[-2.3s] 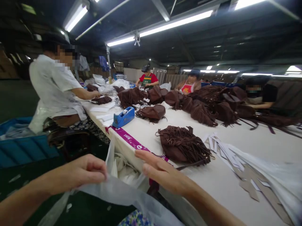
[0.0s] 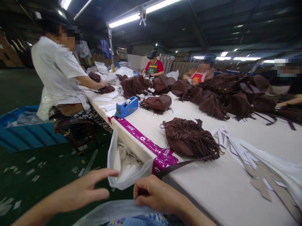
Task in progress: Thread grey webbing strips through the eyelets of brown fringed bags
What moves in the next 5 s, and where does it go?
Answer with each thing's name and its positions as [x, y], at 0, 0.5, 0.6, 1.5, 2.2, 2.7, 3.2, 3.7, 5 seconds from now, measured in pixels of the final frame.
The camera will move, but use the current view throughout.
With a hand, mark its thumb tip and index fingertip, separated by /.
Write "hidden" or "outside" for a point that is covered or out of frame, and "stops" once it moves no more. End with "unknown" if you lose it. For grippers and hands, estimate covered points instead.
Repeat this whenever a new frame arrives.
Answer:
translucent grey sleeve strip: [116, 209] [147, 194] [148, 195] [141, 196] [133, 194] [117, 196] [121, 199] [126, 203] [95, 183]
brown fringed bag with strap: [190, 139] [190, 139] [190, 139] [190, 139] [190, 139] [189, 140] [187, 139] hidden [183, 141]
right hand: [140, 204]/[138, 204] [159, 191]/[163, 201] [155, 192]/[159, 202] [146, 191]/[146, 201] [155, 195]/[156, 195] [152, 183]/[149, 186] [193, 175]/[185, 178] unknown

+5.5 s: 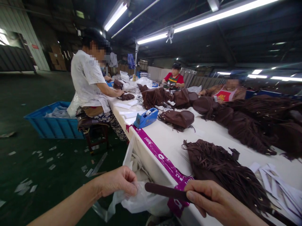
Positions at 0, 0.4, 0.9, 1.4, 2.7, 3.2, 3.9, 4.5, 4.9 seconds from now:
translucent grey sleeve strip: [116, 200] [118, 200] [139, 223] [130, 223] [129, 216] [141, 215] [157, 224] [168, 206] [183, 205]
brown fringed bag with strap: [224, 175] [225, 175] [226, 175] [226, 174] [224, 172] [220, 169] [227, 172] [215, 162] [216, 164]
left hand: [135, 196]/[136, 194] [140, 198]/[141, 197] [157, 214]/[154, 219] [154, 217]/[148, 221] [169, 204]/[162, 213] [177, 202]/[168, 209] [208, 214]/[201, 223] [235, 197]/[229, 204] [233, 206]/[224, 211]
right hand: [182, 193]/[194, 211] [182, 195]/[195, 213] [189, 210]/outside [203, 212]/outside [211, 215]/outside [226, 213]/outside [219, 219]/outside [250, 207]/[234, 194] [245, 220]/[235, 206]

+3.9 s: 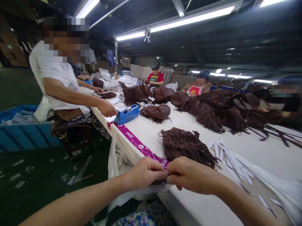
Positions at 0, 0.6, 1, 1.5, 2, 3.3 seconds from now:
translucent grey sleeve strip: [130, 195] [140, 181] [153, 178] [165, 185] [179, 199] hidden
brown fringed bag with strap: [186, 148] [180, 141] [185, 143] [189, 146] stops
left hand: [167, 177]/[163, 185] [186, 161]/[182, 167] [187, 169]/[182, 174] [189, 167]/[184, 168] [198, 194]/[195, 191] unknown
right hand: [175, 179]/[180, 187] [194, 165]/[188, 161] [195, 177]/[189, 169] [197, 171]/[200, 180] [193, 200]/[189, 204] [209, 188]/[199, 185]

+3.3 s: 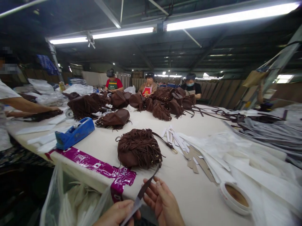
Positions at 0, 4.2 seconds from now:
right hand: [155, 181]/[153, 180] [151, 174]/[146, 175]

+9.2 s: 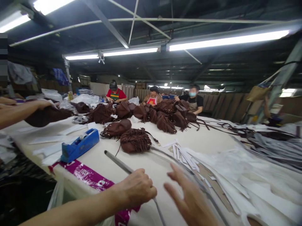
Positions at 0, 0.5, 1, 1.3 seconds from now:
translucent grey sleeve strip: [160, 213] [147, 195] [146, 202] [145, 200]
left hand: [149, 194]/[146, 195] [124, 169]/[128, 168] [136, 169]/[139, 170] [145, 171]/[149, 174]

